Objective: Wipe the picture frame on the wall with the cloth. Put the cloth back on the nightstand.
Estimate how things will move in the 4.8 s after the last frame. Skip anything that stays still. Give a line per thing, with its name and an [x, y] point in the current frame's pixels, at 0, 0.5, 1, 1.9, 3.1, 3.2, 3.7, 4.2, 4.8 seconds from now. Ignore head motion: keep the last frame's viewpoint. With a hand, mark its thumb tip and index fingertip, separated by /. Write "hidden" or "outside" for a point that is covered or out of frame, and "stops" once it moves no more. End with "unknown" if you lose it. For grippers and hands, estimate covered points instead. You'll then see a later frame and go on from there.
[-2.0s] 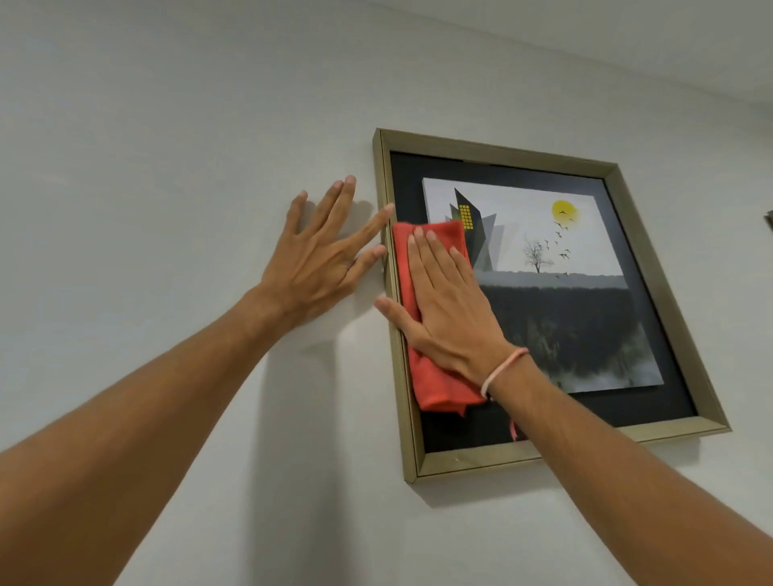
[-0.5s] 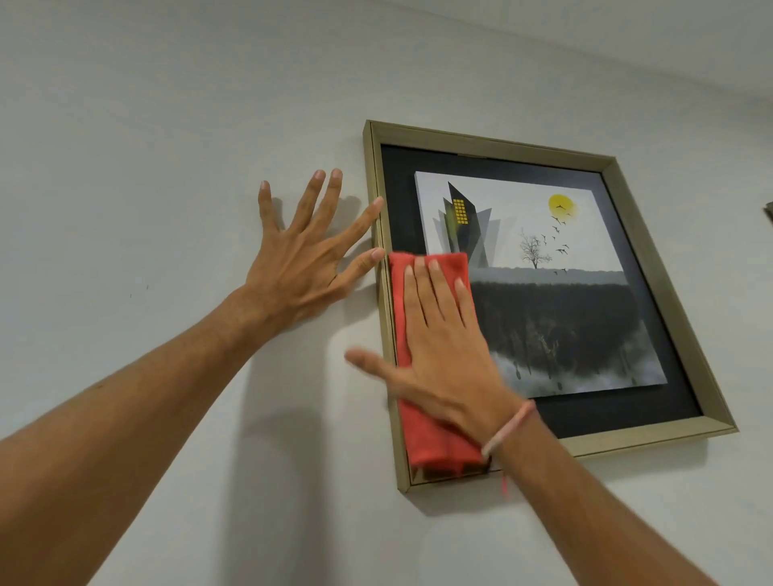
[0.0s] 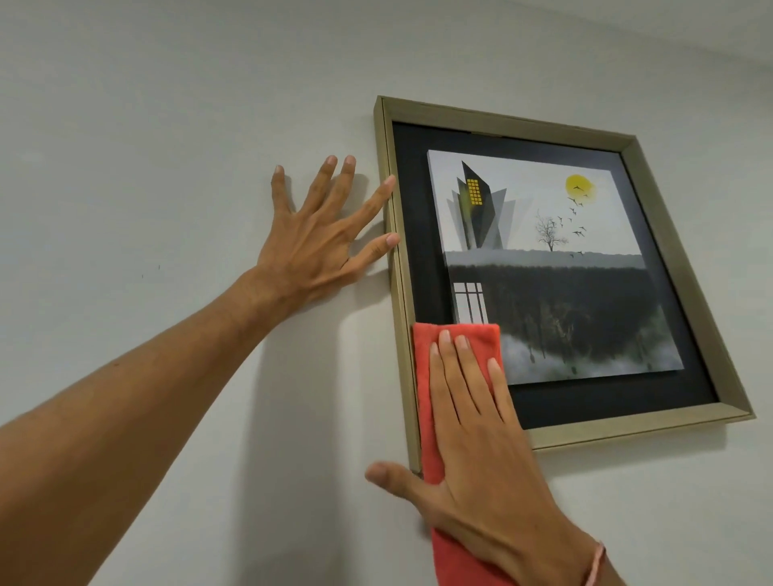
folded red cloth: [465, 457] [453, 370] [453, 372] [470, 423] [507, 542] [500, 554] outside hidden hidden
left hand: [390, 236]/[386, 171] [391, 242]/[386, 172] [392, 240]/[387, 171] [391, 241]/[386, 173] [403, 303]/[372, 227] [415, 373]/[365, 281] outside unknown
right hand: [368, 477]/[441, 341] [367, 285]/[427, 219] [387, 281]/[425, 284] [378, 426]/[433, 321] [480, 429]/[519, 407] [484, 432]/[507, 447] outside unknown

